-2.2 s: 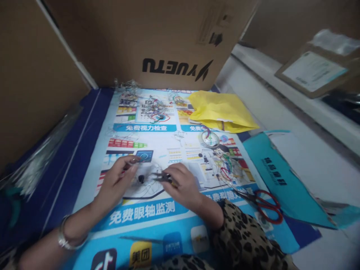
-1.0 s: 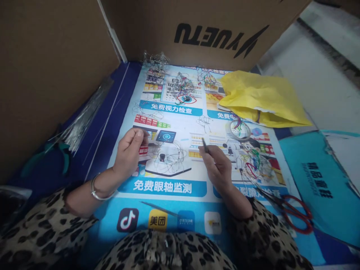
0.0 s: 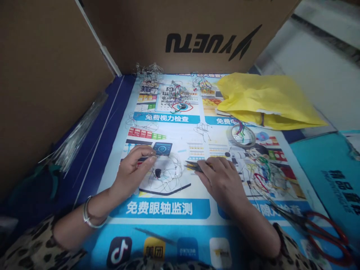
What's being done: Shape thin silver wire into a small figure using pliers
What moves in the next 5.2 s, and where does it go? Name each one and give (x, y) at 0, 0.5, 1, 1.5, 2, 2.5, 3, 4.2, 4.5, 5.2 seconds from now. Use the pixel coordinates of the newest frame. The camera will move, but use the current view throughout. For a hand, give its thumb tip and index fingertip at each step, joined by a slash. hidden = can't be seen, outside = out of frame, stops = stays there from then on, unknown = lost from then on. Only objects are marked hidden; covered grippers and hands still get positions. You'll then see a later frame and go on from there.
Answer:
thin silver wire piece: (156, 156) (155, 160) (155, 164) (157, 167) (162, 170) (163, 171) (162, 170) (167, 173) (167, 171) hidden
left hand: (154, 158)/(156, 157) (147, 162)/(151, 161) (147, 166)/(151, 165) (149, 169)/(153, 168) (150, 171)/(156, 170) (152, 172)/(158, 172) (153, 169)/(159, 166) (159, 192)/(160, 164) (156, 183)/(158, 165) (153, 171)/(158, 159)
right hand: (199, 172)/(199, 164) (198, 172)/(197, 164) (196, 174)/(196, 165) (188, 182)/(188, 175) (187, 185)/(190, 186) (189, 184)/(191, 188) (188, 183)/(190, 187) (185, 181)/(184, 183) (186, 183)/(185, 182) (187, 191)/(184, 179)

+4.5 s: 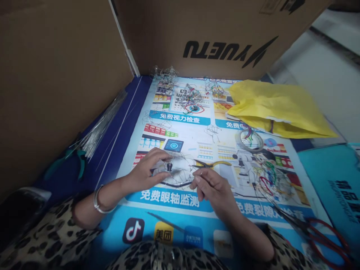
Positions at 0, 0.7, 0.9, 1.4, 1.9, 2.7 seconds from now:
thin silver wire piece: (179, 165) hidden hidden hidden hidden (162, 152)
left hand: (169, 175)/(172, 158) (166, 165)/(170, 154) stops
right hand: (196, 177)/(194, 177) (197, 184)/(193, 175) (196, 187)/(194, 180) (203, 187)/(202, 188) (259, 172)/(261, 166) (259, 173)/(256, 174)

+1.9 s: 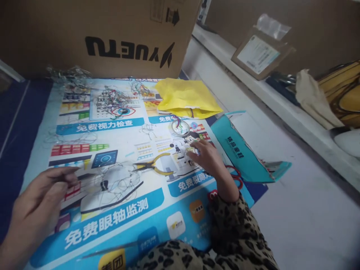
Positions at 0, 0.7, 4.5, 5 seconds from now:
right hand: (190, 151)/(190, 145) (191, 151)/(190, 153) (194, 160)/(195, 157) (191, 153)/(190, 153)

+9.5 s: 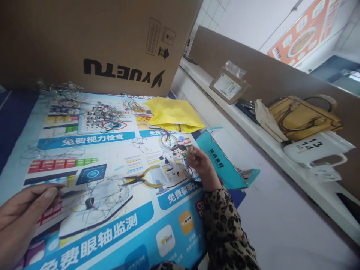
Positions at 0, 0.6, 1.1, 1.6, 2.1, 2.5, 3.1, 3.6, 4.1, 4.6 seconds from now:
yellow-handled needle-nose pliers: (141, 178) (141, 178) (141, 178) (141, 178) (141, 178) (141, 178) (141, 178) (141, 178) (141, 178) (150, 180)
thin silver wire piece: hidden hidden hidden (131, 196) (129, 200) (131, 198) (131, 198) (123, 191) (79, 178) (104, 171)
right hand: (193, 151)/(193, 154) (186, 157)/(184, 154) (147, 192)/(149, 188) (143, 183)/(126, 206) (134, 203)/(127, 212) (142, 193)/(134, 208) (141, 186)/(129, 210) (142, 189)/(142, 193) (150, 186)/(147, 170) (158, 184)/(154, 175)

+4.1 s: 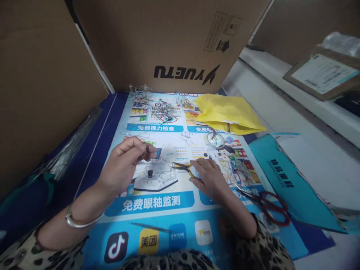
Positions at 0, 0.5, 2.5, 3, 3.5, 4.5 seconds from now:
yellow-handled needle-nose pliers: (187, 167) (194, 171) (254, 177) (251, 180) (244, 170) (261, 174)
thin silver wire piece: (153, 151) (166, 151) hidden (173, 171) stops
left hand: (148, 147)/(144, 153) (161, 145)/(159, 152) unknown
right hand: (193, 178)/(191, 162) (200, 178)/(197, 169) (248, 179)/(249, 175) (247, 183)/(247, 178) (237, 172)/(239, 168) (253, 177)/(253, 169)

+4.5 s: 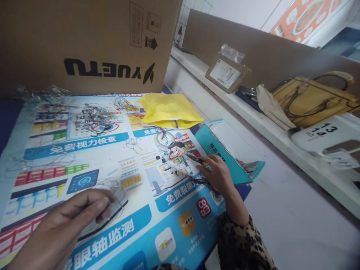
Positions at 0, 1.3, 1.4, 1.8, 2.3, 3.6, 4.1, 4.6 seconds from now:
yellow-handled needle-nose pliers: (201, 162) (192, 154) (192, 154) (198, 152) (197, 154) (152, 162) (174, 155) (145, 168)
thin silver wire piece: (114, 198) (116, 198) (116, 197) (116, 199) (135, 205) (84, 160) (111, 161) (128, 172)
left hand: (108, 203)/(102, 212) (108, 202)/(107, 207) (109, 201)/(105, 209) (108, 202)/(102, 215) (134, 205)/(131, 213) (78, 160)/(72, 163) (104, 162)/(107, 168) (120, 174)/(128, 174)
right hand: (199, 165)/(198, 158) (189, 156)/(190, 155) (189, 156)/(190, 154) (195, 154)/(196, 152) (196, 158)/(195, 153) (152, 168)/(154, 161) (173, 158)/(174, 155) (137, 175)/(140, 183)

